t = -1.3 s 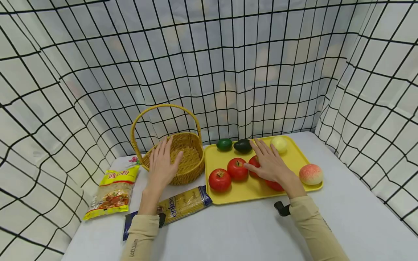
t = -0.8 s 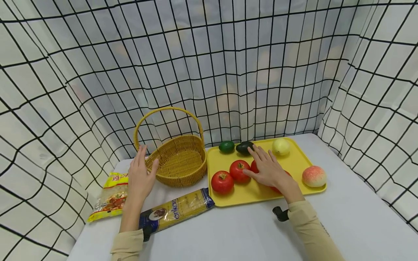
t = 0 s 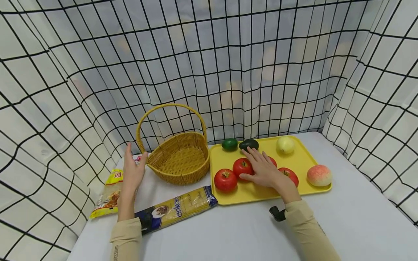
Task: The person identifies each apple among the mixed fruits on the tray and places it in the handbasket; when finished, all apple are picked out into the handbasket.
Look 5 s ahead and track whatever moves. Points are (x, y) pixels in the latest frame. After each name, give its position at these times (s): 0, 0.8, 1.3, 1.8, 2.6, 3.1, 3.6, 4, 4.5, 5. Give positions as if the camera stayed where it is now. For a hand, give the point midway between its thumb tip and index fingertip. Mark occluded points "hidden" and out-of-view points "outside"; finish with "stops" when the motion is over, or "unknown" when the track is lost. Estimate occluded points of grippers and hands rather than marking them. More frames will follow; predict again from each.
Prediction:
red apple: (242, 168) (241, 172) (242, 173) (243, 170) (238, 163) (232, 157) (195, 155) (169, 161) (164, 163) (166, 163)
right hand: (233, 162) (228, 173) (230, 175) (231, 171) (226, 165) (220, 161) (183, 158) (160, 162) (153, 163) (157, 161)

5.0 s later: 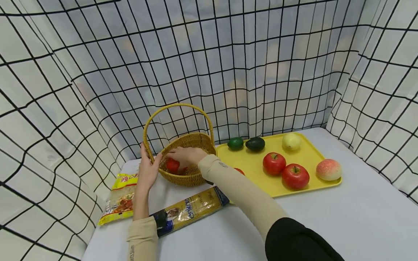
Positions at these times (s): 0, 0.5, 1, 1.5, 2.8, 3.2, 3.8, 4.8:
red apple: (274, 164) (274, 164) (274, 164) (274, 164) (270, 163) (270, 164) (268, 166) (249, 158)
right hand: (164, 163) (193, 159) (231, 150) (247, 148) (256, 162) (255, 165) (253, 167) (235, 158)

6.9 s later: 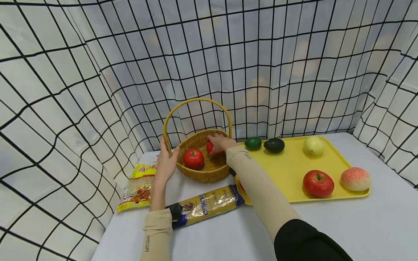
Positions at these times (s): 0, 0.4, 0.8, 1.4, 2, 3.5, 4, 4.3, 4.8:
red apple: (212, 146) (212, 148) (214, 150) (221, 149) stops
red apple: (241, 186) (241, 186) (241, 186) (241, 186) (253, 182) (258, 183) (261, 182) (258, 178) (243, 164)
right hand: (200, 146) (200, 147) (202, 150) (230, 163) (232, 174) (242, 186) (244, 183) (242, 178) (227, 165)

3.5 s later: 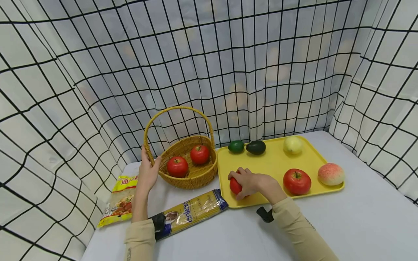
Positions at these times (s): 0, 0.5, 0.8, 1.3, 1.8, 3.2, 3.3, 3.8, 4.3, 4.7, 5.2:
red apple: (239, 186) (241, 184) (238, 181) (223, 168) (188, 150) (174, 157) (174, 157) (177, 159) stops
right hand: (225, 189) (227, 186) (224, 181) (208, 170) (175, 152) (163, 155) (163, 155) (171, 156) (214, 160) (256, 157) (269, 171)

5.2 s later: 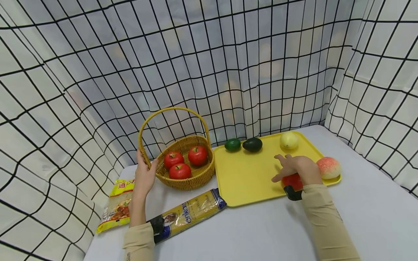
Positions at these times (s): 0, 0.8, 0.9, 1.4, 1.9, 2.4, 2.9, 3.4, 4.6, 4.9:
red apple: (293, 180) (293, 179) (293, 179) (293, 179) (288, 173) (270, 166) (248, 158) (229, 159) (185, 132) (185, 136)
right hand: (266, 168) (271, 173) (272, 175) (276, 179) (271, 175) (252, 166) (234, 159) (218, 159) (173, 134) (173, 136)

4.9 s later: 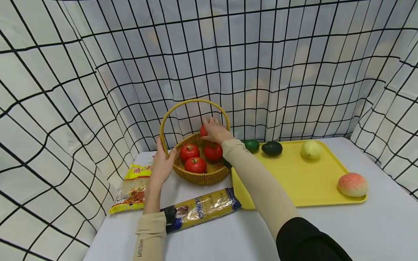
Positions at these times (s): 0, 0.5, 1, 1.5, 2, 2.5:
red apple: (206, 130) (210, 143) (210, 145) stops
right hand: (194, 129) (198, 143) (197, 142) (240, 157) (259, 156) (266, 151)

